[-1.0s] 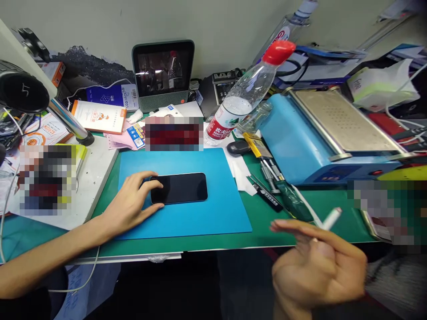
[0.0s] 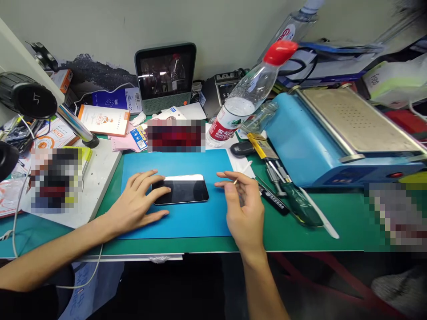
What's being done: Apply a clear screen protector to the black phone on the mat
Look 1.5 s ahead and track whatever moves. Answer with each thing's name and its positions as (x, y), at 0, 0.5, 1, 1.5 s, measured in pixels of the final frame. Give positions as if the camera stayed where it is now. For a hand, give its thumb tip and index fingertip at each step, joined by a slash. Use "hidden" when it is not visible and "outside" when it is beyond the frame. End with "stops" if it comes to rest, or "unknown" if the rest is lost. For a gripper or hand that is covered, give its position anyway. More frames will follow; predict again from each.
black oval case: (242, 149) (242, 149) (247, 183) (254, 232)
white cigarette: (236, 181) (324, 227) (336, 231) (327, 237)
left hand: (166, 208)/(167, 190) (209, 192)/(205, 188) (258, 156)/(251, 145) (283, 249)/(263, 232)
right hand: (227, 182)/(225, 171) (311, 247)/(295, 227) (301, 235)/(306, 222) (264, 248)/(304, 231)

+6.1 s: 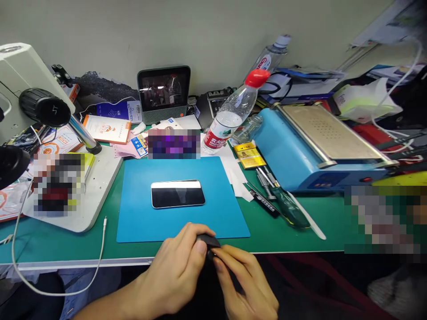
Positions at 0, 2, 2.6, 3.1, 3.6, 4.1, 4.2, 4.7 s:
black oval case: (208, 244) (238, 163) stops
white cleaning wipe: (243, 191) (243, 191) (243, 191) (246, 186) (202, 187) (196, 186) (193, 180) (182, 185)
left hand: (202, 238)/(214, 239) (223, 176)/(223, 170) (165, 206)/(164, 186) (163, 207)/(164, 193) (165, 208)/(166, 193) (167, 206)/(169, 193) (167, 206)/(169, 193) (168, 207)/(169, 185)

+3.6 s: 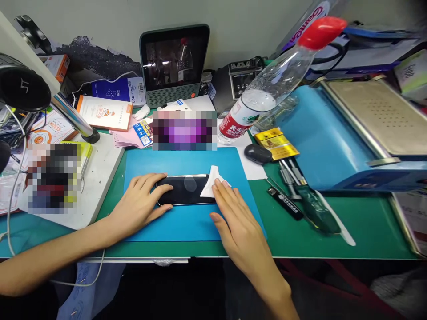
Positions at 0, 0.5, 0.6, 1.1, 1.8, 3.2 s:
white cleaning wipe: (212, 183) (206, 182) (203, 175) (190, 181) (178, 183) (203, 183)
left hand: (170, 205)/(170, 188) (172, 202)/(174, 189) (172, 202)/(174, 188) (174, 204)/(175, 181) (166, 200)/(170, 173) (166, 195)/(172, 180)
right hand: (210, 212)/(213, 184) (199, 212)/(206, 184) (195, 210)/(204, 181) (177, 216)/(185, 183) (163, 220)/(166, 188) (201, 211)/(202, 188)

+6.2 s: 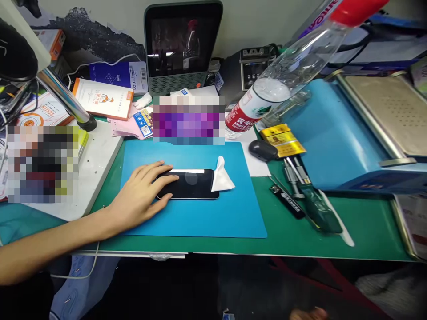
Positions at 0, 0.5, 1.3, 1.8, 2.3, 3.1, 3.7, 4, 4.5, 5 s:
white cigarette: hidden hidden (252, 166) (235, 171) (233, 172) (233, 173) (232, 173) stops
left hand: (169, 193)/(177, 179) (163, 196)/(180, 185) (162, 199)/(164, 184) (160, 198)/(166, 184) (158, 197)/(172, 185) (155, 197)/(168, 186) (158, 198)/(166, 186) (158, 198)/(167, 186) (156, 197)/(166, 186) (154, 196)/(169, 187)

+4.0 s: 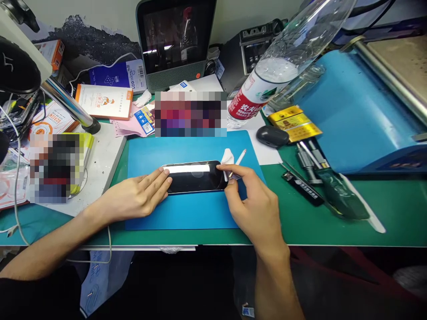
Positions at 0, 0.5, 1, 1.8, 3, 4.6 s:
white cleaning wipe: (228, 160) (228, 160) (228, 160) (228, 160) (229, 165) (209, 181)
left hand: (164, 193)/(171, 181) (161, 192)/(171, 182) (159, 192)/(173, 182) (162, 194)/(172, 183) (171, 197)/(170, 172) (173, 195)/(175, 173)
right hand: (231, 180)/(219, 169) (232, 179)/(219, 167) (231, 179)/(218, 167) (232, 178)/(218, 167) (230, 179)/(224, 164) (265, 241)/(242, 205)

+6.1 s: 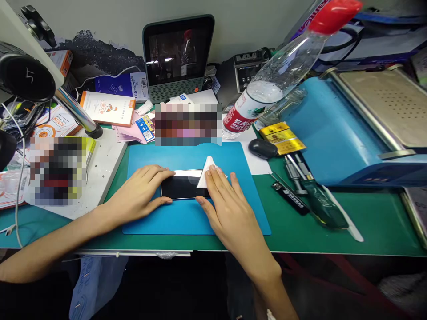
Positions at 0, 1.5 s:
white cleaning wipe: (207, 173) (197, 170)
right hand: (196, 200)/(208, 169) (183, 200)/(195, 166)

